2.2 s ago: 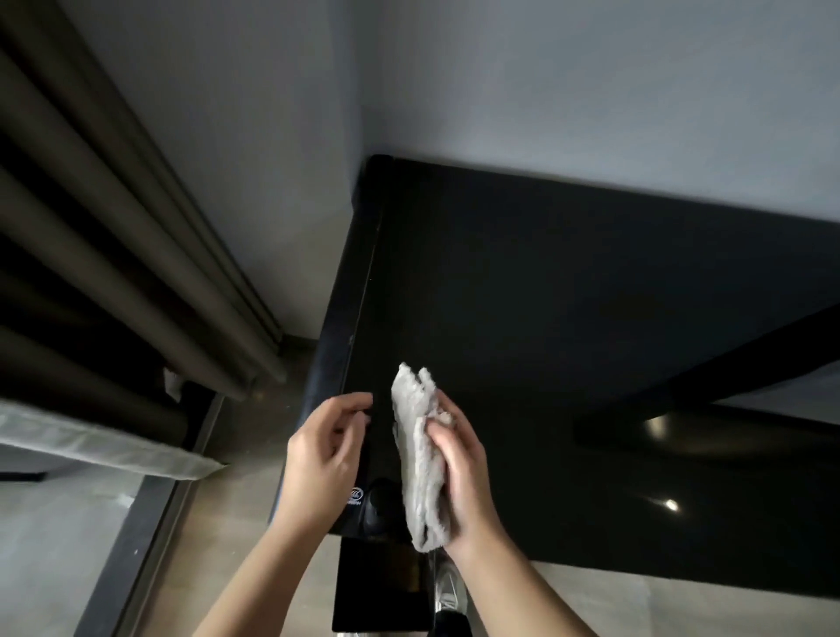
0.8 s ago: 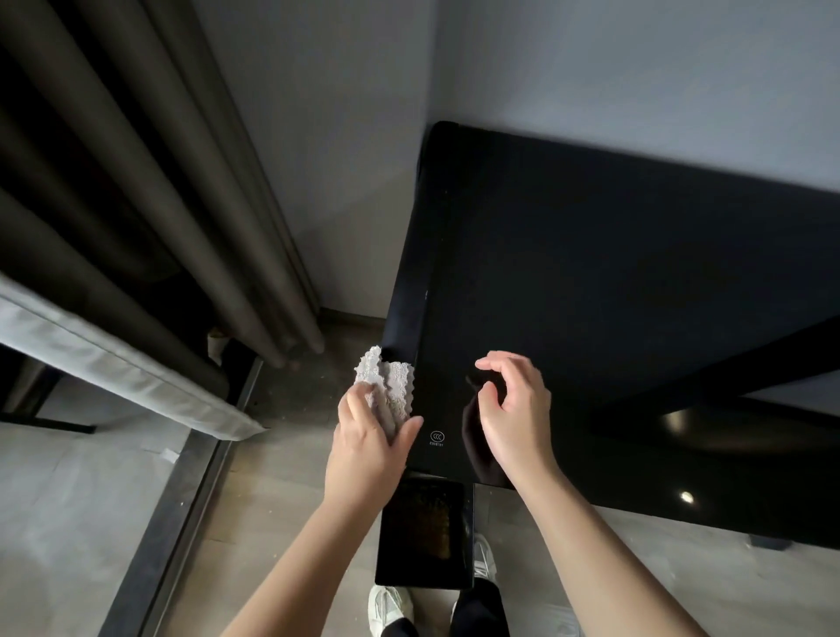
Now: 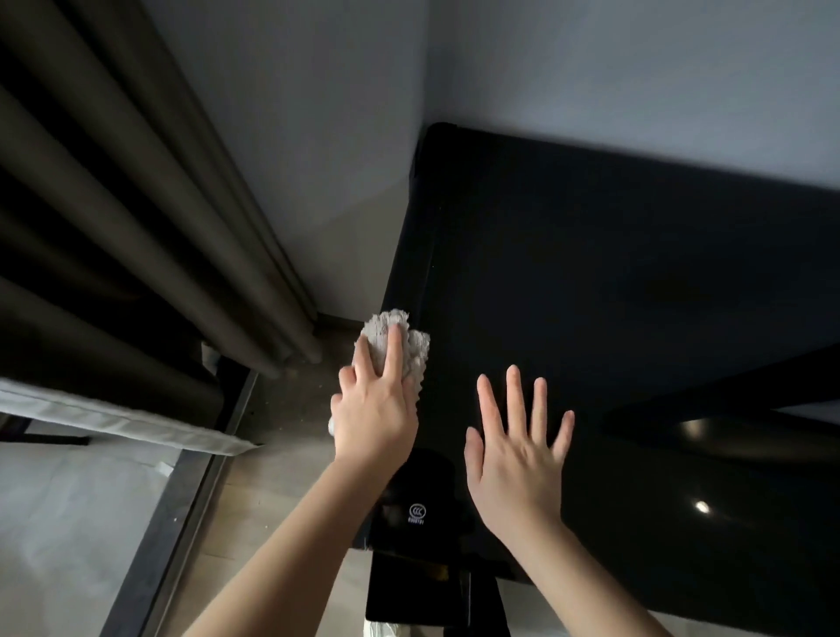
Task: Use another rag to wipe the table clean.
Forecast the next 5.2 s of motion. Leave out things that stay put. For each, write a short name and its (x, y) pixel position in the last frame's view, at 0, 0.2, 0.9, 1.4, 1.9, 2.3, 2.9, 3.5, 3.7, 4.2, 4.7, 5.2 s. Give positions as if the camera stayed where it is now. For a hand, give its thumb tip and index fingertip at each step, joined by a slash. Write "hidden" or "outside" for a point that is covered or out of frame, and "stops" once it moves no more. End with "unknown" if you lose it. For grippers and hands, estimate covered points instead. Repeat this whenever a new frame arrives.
light gray rag: (388, 360) (406, 306) (410, 245) (435, 172) (450, 157) (449, 149) (427, 234) (381, 444) (365, 509) (423, 561) (535, 442) (501, 387)
left hand: (404, 373)/(390, 321) (418, 317)/(404, 270) (416, 253)/(405, 219) (464, 185)/(458, 146) (466, 157)/(460, 126) (468, 147)/(451, 118) (444, 241)/(427, 201) (393, 469)/(381, 415) (373, 535)/(362, 476) (414, 541)/(412, 497) (398, 474)/(396, 422) (382, 462)/(388, 412)
right hand: (474, 430)/(487, 383) (496, 338)/(505, 304) (502, 259)/(517, 224) (511, 203)/(522, 174) (512, 200)/(521, 176) (512, 202)/(521, 177) (512, 208)/(522, 181) (488, 387)/(506, 342) (479, 457)/(496, 408) (457, 533)/(449, 468) (511, 490)/(519, 435) (491, 422)/(477, 378)

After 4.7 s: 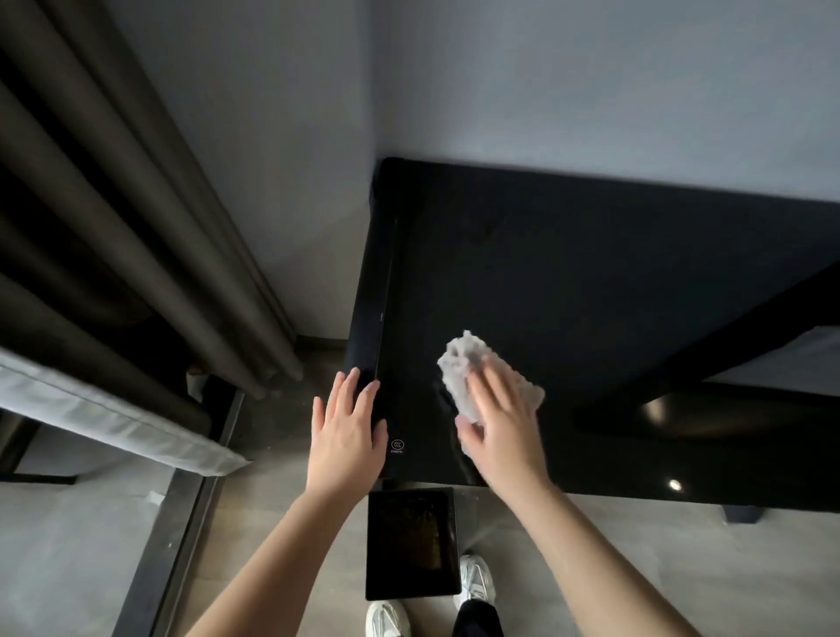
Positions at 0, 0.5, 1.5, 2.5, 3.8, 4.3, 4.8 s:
light gray rag: (480, 380) (452, 346) (531, 351) (455, 230) outside outside outside
left hand: (379, 417)/(374, 380) (365, 413)/(366, 374) (377, 374)/(367, 338) (384, 271)/(375, 245) (456, 633)/(496, 616) outside outside
right hand: (466, 418)/(468, 377) (448, 374)/(433, 341) (516, 372)/(511, 340) (464, 252)/(442, 234) outside outside outside

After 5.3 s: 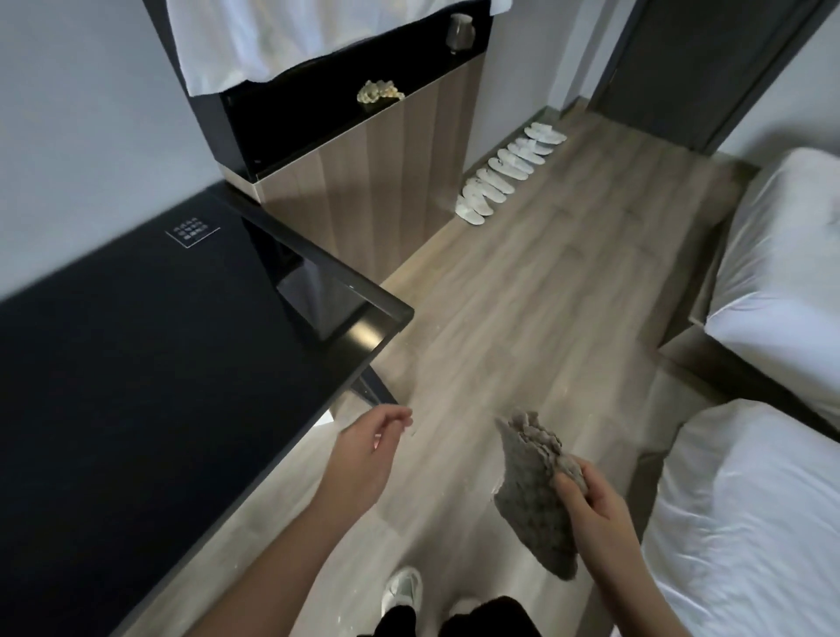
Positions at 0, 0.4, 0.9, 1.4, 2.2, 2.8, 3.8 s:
light gray rag: (535, 493) (541, 333) (520, 181) (498, 131) (411, 93) (371, 92) (334, 123)
left hand: (395, 424)/(415, 417) (430, 325)/(445, 317) (444, 240)/(454, 233) (419, 141)/(429, 133) (395, 91)/(392, 98) (365, 99)/(350, 101) (338, 137)/(335, 151)
right hand: (553, 477)/(544, 466) (552, 320)/(541, 314) (525, 172)/(520, 163) (501, 127)/(495, 118) (394, 62)/(392, 79) (386, 87)/(374, 86) (356, 123)/(355, 123)

